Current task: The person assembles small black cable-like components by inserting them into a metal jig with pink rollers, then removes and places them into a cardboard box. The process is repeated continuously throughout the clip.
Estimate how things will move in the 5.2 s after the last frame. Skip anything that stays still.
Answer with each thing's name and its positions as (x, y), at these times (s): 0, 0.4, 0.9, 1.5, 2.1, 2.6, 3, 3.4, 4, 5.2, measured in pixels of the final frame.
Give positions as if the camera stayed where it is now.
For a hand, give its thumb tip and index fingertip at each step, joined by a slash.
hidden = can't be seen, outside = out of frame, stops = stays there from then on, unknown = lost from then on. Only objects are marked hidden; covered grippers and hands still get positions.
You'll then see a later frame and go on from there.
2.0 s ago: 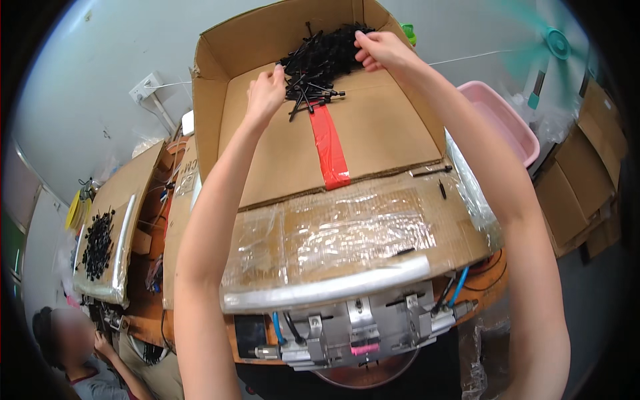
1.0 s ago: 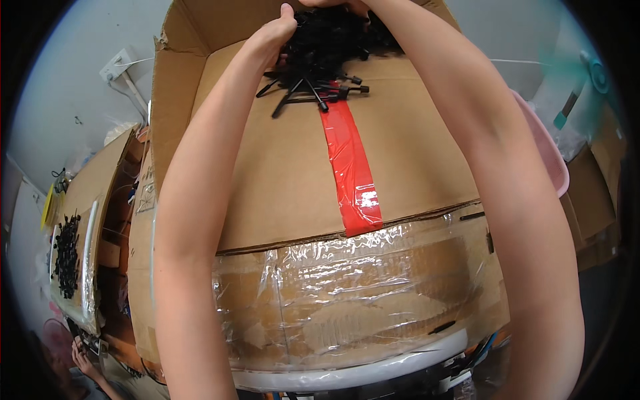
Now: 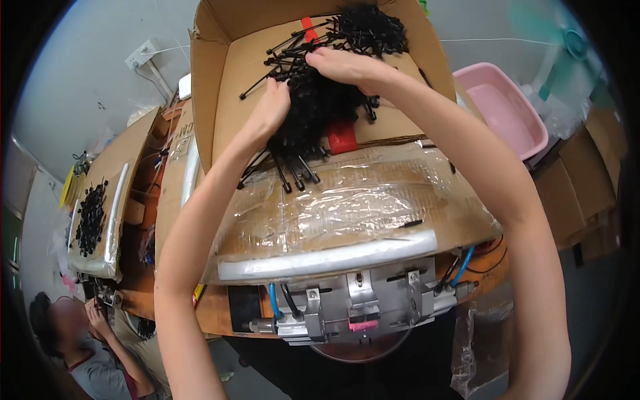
bunch of black plastic stems: (312, 110) (343, 150) (358, 176) stops
short black plastic tip: (452, 167) (452, 167) (452, 167) (467, 163) (387, 192) (476, 180) stops
short black plastic piece: (412, 223) (412, 223) (412, 223) (412, 223) (412, 223) (412, 223) (412, 223) (378, 218) (391, 308) hidden
thin black plastic rod: (428, 146) (428, 146) (428, 146) (428, 146) (428, 146) (447, 152) (479, 126) hidden hidden hidden
black plastic stem: hidden (313, 227) (313, 227) (313, 227) (313, 227) (315, 230) (316, 233) (316, 236) (380, 307) (364, 305)
left hand: (282, 80)/(277, 81) (312, 115)/(291, 100) (341, 331)/(345, 324) (380, 365)/(377, 360) (394, 372)/(398, 362) (440, 148)/(442, 140) (484, 135)/(470, 124) (311, 238)/(301, 232) (368, 341)/(378, 322) (367, 344)/(368, 317)
right hand: (299, 56)/(307, 56) (348, 70)/(348, 88) (456, 171)/(466, 166) (472, 172)/(472, 163) (406, 209)/(409, 202) (495, 203)/(496, 197) (486, 214)/(487, 209) (388, 208)/(389, 206) (394, 294)/(384, 291) (430, 303)/(420, 299)

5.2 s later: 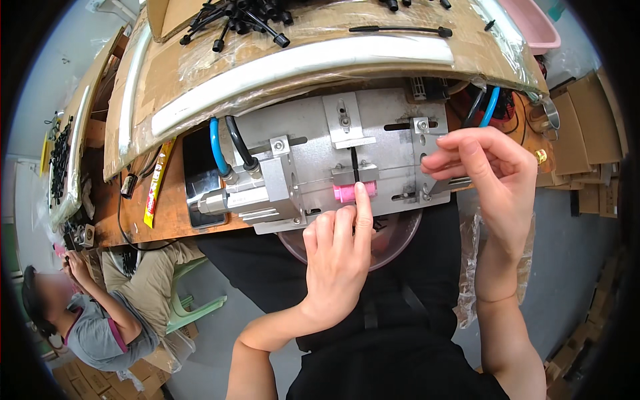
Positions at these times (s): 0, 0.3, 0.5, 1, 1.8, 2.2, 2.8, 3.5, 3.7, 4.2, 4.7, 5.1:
black plastic stem: (355, 168) (354, 170) (354, 200) hidden hidden hidden hidden hidden hidden hidden hidden hidden
black plastic stem: (268, 29) (268, 29) (268, 29) (247, 34) (220, 18) (352, 168) (355, 188) hidden hidden hidden hidden hidden
black plastic stem: hidden hidden hidden hidden hidden (549, 17) (396, 191) (357, 202) hidden hidden hidden hidden
black plastic stem: hidden hidden hidden hidden hidden (187, 80) (187, 80) (328, 149) (360, 167) (357, 169) (357, 205) hidden
black plastic stem: (402, 29) (402, 29) (402, 29) (402, 29) (402, 29) (402, 29) (402, 29) (402, 29) (388, 22) (524, 38) (366, 185) (360, 191)
black plastic stem: hidden hidden hidden hidden hidden hidden hidden (290, 34) (290, 34) (290, 34) (300, 45) (310, 55)
left hand: (362, 233)/(362, 186) (364, 239)/(364, 184) (317, 128)/(303, 75) (261, 44)/(255, 35) (229, 80)/(214, 8) (350, 237)/(356, 190) (322, 188)/(311, 126) (333, 241)/(342, 231) (363, 234)/(364, 190) (365, 231)/(360, 187) (358, 22)/(320, 25) (345, 161)/(345, 116)
right hand: (457, 140)/(439, 140) (452, 133)/(441, 129) (405, 37)/(405, 23) outside unknown

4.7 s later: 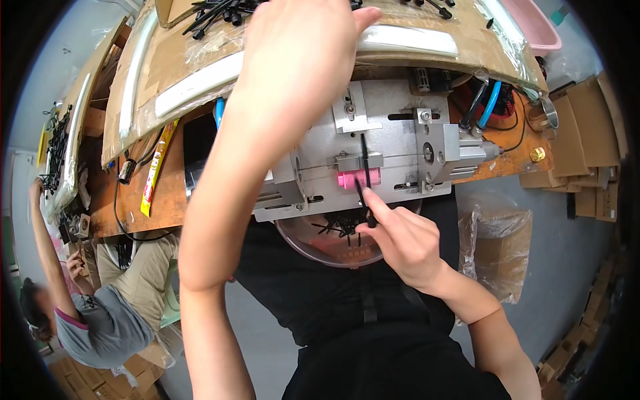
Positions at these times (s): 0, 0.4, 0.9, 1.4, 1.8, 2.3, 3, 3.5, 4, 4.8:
black plastic stem: (310, 30) (319, 39) (359, 156) hidden hidden hidden hidden hidden hidden hidden
black plastic stem: hidden hidden hidden hidden outside (360, 157) (353, 194) hidden hidden hidden
black plastic stem: hidden hidden hidden hidden hidden (499, 32) (359, 168) (359, 187) hidden hidden
black plastic stem: hidden hidden hidden hidden hidden hidden hidden (341, 158) (360, 164) (384, 131)
left hand: (366, 11)/(329, 13) (350, 144)/(353, 98) (355, 227)/(362, 175) outside outside (355, 225)/(364, 177) outside (346, 227)/(349, 176) (363, 225)/(367, 180) (374, 202)/(388, 162)
right hand: (364, 224)/(369, 189) (367, 227)/(372, 186) (420, 208)/(428, 172) outside unknown

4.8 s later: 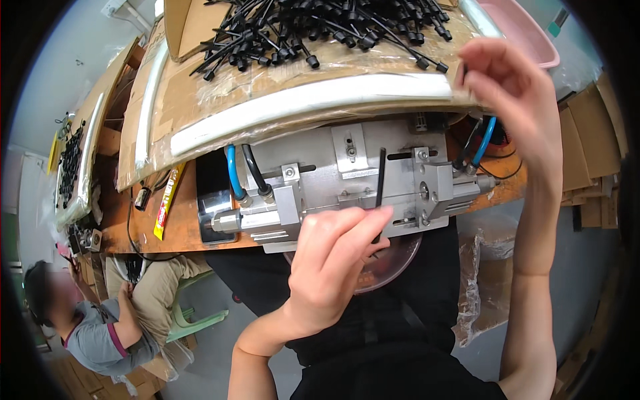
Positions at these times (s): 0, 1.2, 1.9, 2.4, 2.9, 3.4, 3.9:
black plastic stem: (381, 182) (373, 208) (358, 224) hidden hidden hidden hidden
left hand: (374, 240)/(385, 208) (376, 277)/(380, 235) (346, 197)/(356, 141) (239, 26)/(247, 10) (213, 66)/(217, 53) (231, 66)/(244, 61) (267, 120)/(265, 78)
right hand: (465, 80)/(462, 64) (400, 187)/(386, 169) (400, 101)/(397, 82) (407, 16)/(388, 6) outside (387, 46)/(364, 39) unknown

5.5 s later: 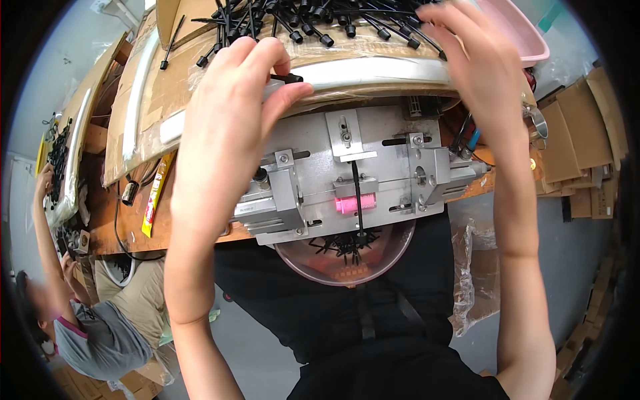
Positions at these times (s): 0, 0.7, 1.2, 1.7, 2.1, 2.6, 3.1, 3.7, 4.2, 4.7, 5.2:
black plastic stem: (285, 78) (360, 180) hidden hidden hidden hidden hidden hidden hidden hidden hidden
black plastic stem: hidden (504, 104) (353, 194) hidden hidden hidden hidden hidden hidden hidden hidden
black plastic stem: hidden hidden (234, 62) (349, 184) (355, 182) hidden hidden hidden hidden hidden hidden
black plastic stem: hidden hidden hidden hidden (475, 27) (358, 197) (358, 202) hidden hidden hidden hidden
black plastic stem: hidden hidden hidden hidden hidden hidden (294, 155) (349, 171) hidden hidden hidden
left hand: (300, 85)/(278, 68) (354, 246)/(362, 199) (236, 69)/(236, 55) (342, 255)/(350, 208) (358, 246)/(360, 196) (262, 46)/(258, 37) (319, 249)/(314, 194) (345, 204)/(356, 157) (248, 27)/(259, 13) (343, 253)/(347, 205) (348, 252)/(350, 200)
right hand: (433, 29)/(434, 16) (504, 119)/(503, 82) (358, 243)/(356, 208) (412, 31)/(416, 21) (501, 59)/(488, 41) (365, 246)/(365, 218) (424, 156)/(430, 129) (455, 67)/(455, 58) outside unknown

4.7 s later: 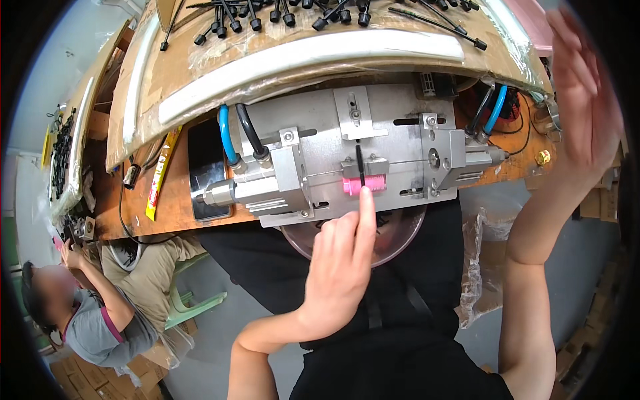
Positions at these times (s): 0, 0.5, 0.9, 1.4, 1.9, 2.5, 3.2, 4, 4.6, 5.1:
black plastic stem: (360, 166) (365, 162) (368, 187) hidden hidden hidden hidden hidden hidden hidden
black plastic stem: hidden (434, 210) (373, 177) (369, 175) hidden hidden hidden hidden hidden hidden
black plastic stem: hidden hidden hidden hidden hidden (554, 21) (486, 168) (370, 174) hidden hidden
black plastic stem: hidden hidden hidden hidden hidden hidden hidden (306, 100) (368, 160) hidden
left hand: (355, 237)/(361, 185) (360, 236)/(364, 181) (355, 250)/(363, 184) (334, 206)/(357, 137) (296, 35)/(309, 21) (367, 227)/(375, 178) (363, 225)/(376, 171) (321, 200)/(318, 132) (358, 206)/(374, 153) (239, 5)/outside

